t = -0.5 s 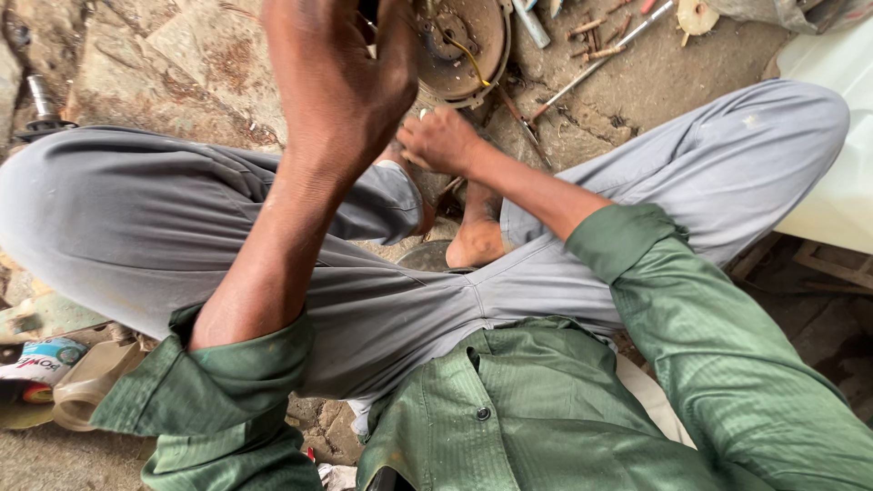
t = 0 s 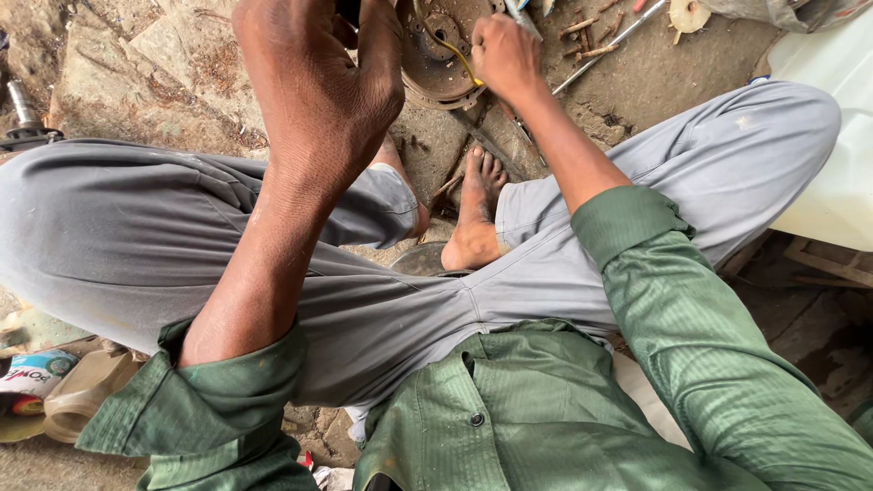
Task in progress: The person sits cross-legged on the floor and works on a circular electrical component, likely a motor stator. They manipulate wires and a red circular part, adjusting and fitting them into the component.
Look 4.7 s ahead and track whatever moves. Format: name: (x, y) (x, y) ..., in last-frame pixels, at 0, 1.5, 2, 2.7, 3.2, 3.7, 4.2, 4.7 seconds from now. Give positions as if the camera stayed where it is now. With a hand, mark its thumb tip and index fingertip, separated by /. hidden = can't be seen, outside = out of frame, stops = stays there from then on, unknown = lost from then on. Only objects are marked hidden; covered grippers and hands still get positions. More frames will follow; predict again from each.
round metal motor switch plate with yellow wire: (352, 16) hidden hidden (353, 21) outside outside (453, 14) (448, 14)
small white stick with green band: hidden hidden hidden (448, 69) (495, 25) outside outside outside
right hand: (472, 30)/(467, 35) (443, 132)/(427, 134) unknown

